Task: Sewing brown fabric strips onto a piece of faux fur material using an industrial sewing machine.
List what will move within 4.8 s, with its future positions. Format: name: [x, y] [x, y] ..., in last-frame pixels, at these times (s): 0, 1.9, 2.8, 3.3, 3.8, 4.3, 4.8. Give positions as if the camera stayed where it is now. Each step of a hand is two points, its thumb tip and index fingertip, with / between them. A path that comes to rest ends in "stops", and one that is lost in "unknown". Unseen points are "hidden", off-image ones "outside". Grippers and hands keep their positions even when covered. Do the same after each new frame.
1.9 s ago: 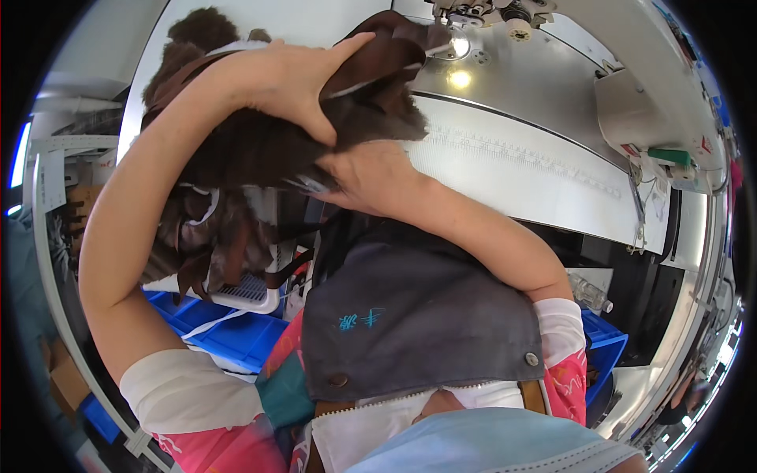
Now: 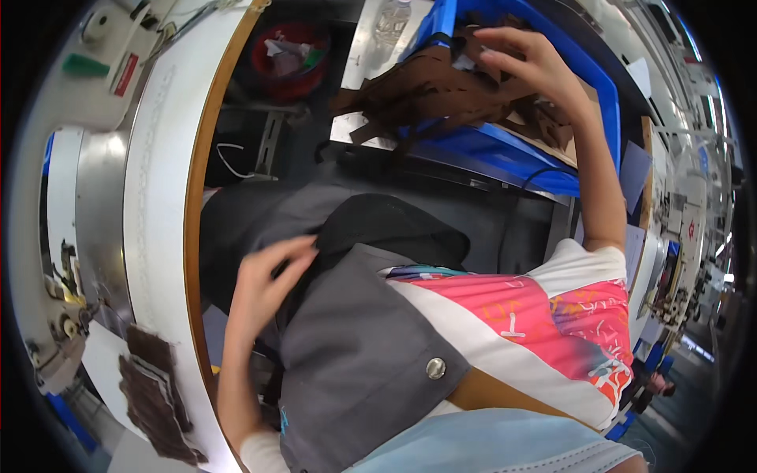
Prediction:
bunch of brown fabric strips: [455, 89] [635, 1] [324, 102] [340, 74] [306, 83] [286, 89] [284, 117]
left hand: [308, 260]/[310, 238] [476, 115]/[460, 58] [294, 82]/[327, 75] [409, 125]/[404, 130] [312, 112]/[322, 119] [261, 117]/[266, 105] [217, 155]/[267, 161]

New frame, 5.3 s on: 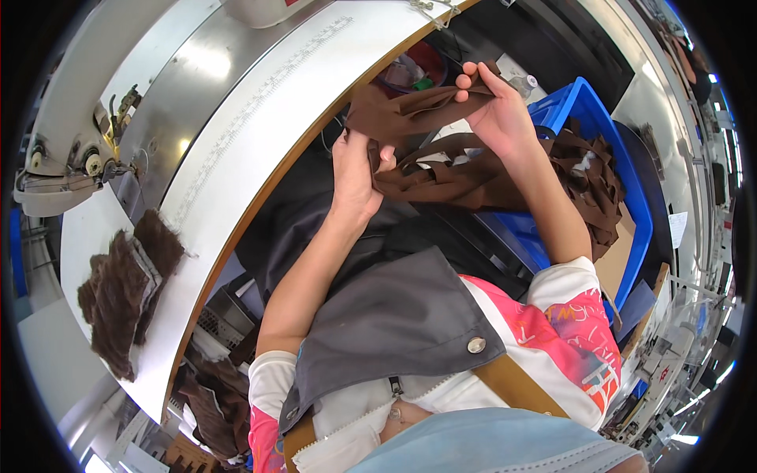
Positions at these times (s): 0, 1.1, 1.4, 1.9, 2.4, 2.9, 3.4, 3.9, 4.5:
bunch of brown fabric strips: [408, 124] [412, 141] [420, 135] [422, 153] [416, 160] [419, 154] [422, 153] [484, 168] [475, 166]
left hand: [373, 114]/[381, 125] [391, 128]/[402, 131] [401, 128]/[409, 110] [364, 116]/[382, 110] [370, 125]/[384, 123] [379, 128]/[391, 120] [405, 133]/[417, 124] [380, 101]/[390, 118] [361, 74]/[380, 97]
right hand: [484, 63]/[469, 67] [484, 21]/[453, 28] [486, 40]/[459, 46] [504, 78]/[488, 86] [435, 124]/[430, 138] [432, 115]/[419, 114] [407, 139]/[404, 122] [625, 124]/[603, 113] [653, 91]/[631, 83]

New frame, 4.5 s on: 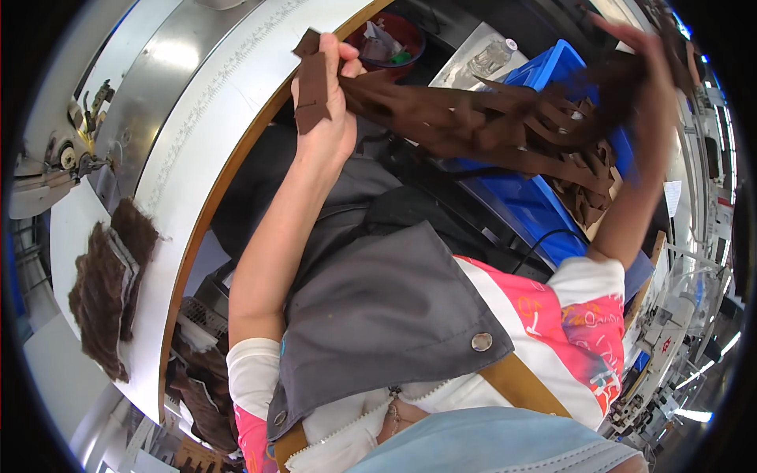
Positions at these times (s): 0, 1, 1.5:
bunch of brown fabric strips: [455, 118] [514, 70] [534, 54]

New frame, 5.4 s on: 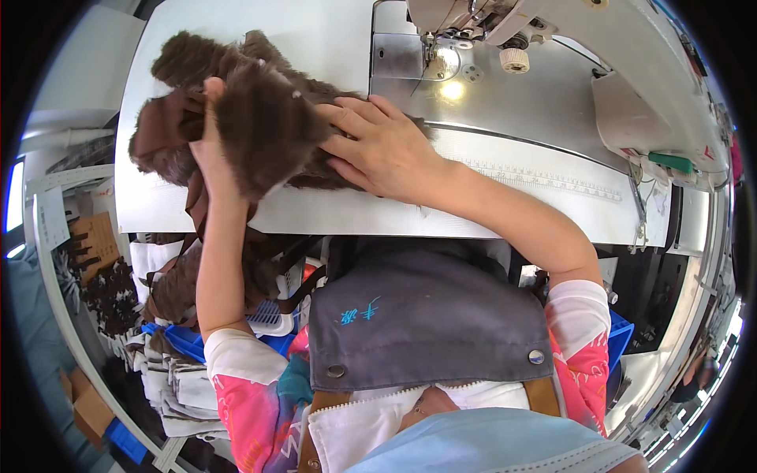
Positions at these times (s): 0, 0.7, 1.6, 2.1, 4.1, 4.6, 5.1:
bunch of brown fabric strips: [195, 148] [242, 118] [308, 136] [328, 135] [317, 132] [320, 136] [326, 134]
brown faux fur panel: [260, 124] [294, 88] [287, 69] stops
stack of brown faux fur panels: [302, 118] [309, 187] [343, 190] stops
left hand: [198, 95]/[228, 82] [366, 48]/[362, 51] [390, 86]/[377, 97] [355, 124]/[359, 95] [382, 40]/[394, 59] [400, 82]/[392, 83] [383, 60]/[383, 69]
right hand: [335, 164]/[315, 137] [371, 217]/[364, 191] [460, 92]/[431, 76] [470, 77]/[452, 66] [440, 104]/[429, 92] [450, 105]/[437, 89] [398, 119]/[399, 102]

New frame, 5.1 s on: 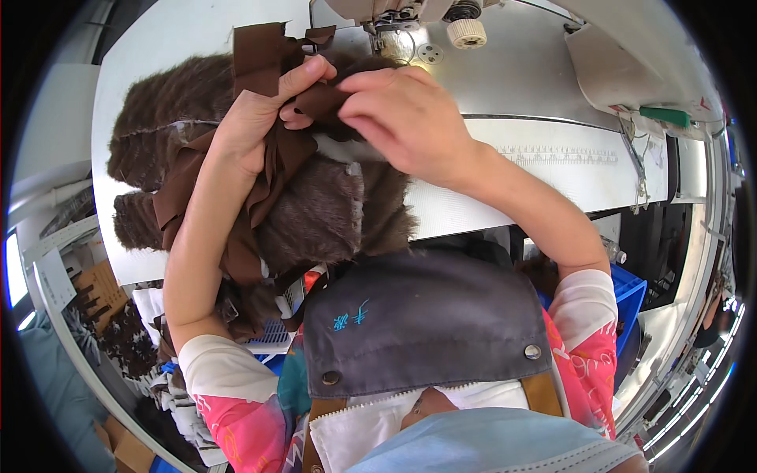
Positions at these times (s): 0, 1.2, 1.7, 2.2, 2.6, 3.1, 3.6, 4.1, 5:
bunch of brown fabric strips: [278, 160] [272, 168] [273, 167] [271, 152] [267, 146] [268, 152] [271, 151] [239, 148] [225, 155]
brown faux fur panel: [225, 101] [225, 101] [225, 101] [225, 101] [235, 84] [240, 102] [244, 94] [257, 85] [246, 89]
left hand: [321, 64]/[325, 73] [348, 100]/[347, 92] [351, 101]/[349, 81] [325, 78]/[329, 69] [354, 76]/[362, 68] [347, 90]/[346, 84] [351, 92]/[356, 87] [330, 135]/[345, 114] [315, 115]/[321, 63]
right hand: [351, 125]/[345, 108] [389, 97]/[384, 88] [388, 107]/[380, 88] [394, 152]/[391, 121] [397, 115]/[376, 99] [406, 141]/[378, 128] [408, 119]/[383, 106] [411, 127]/[390, 113] [408, 116]/[383, 98]

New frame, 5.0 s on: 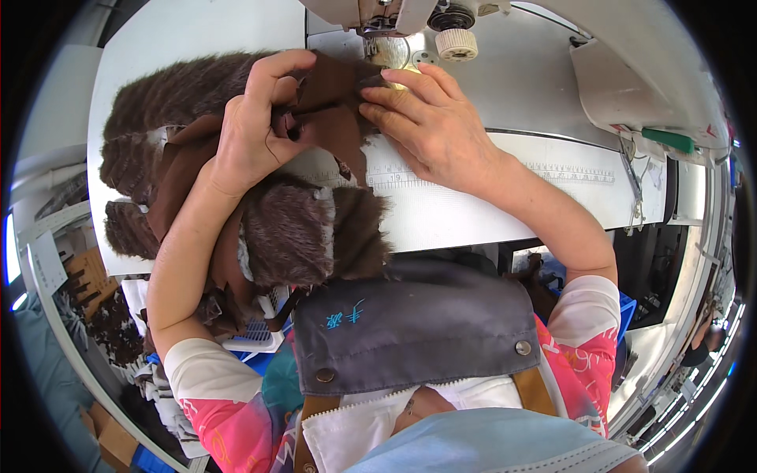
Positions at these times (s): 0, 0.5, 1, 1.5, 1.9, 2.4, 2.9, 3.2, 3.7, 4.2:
bunch of brown fabric strips: [207, 160] [231, 174] [227, 187] [205, 158] [202, 157] [199, 157] [197, 154] [202, 159] [209, 156] [207, 156]
left hand: [301, 122]/[307, 69] [290, 123]/[308, 80] [306, 129]/[300, 117] [326, 128]/[352, 103] [324, 122]/[348, 98] [319, 119]/[346, 100] [318, 116]/[340, 95] [333, 122]/[356, 99] [328, 116]/[365, 86] [329, 118]/[364, 92]
right hand: [397, 127]/[371, 106] [395, 125]/[372, 106] [394, 124]/[374, 108] [401, 123]/[373, 109] [402, 128]/[378, 112] [383, 148]/[363, 125] [383, 145]/[366, 125] [405, 137]/[389, 123] [408, 115]/[384, 94] [413, 121]/[385, 103]

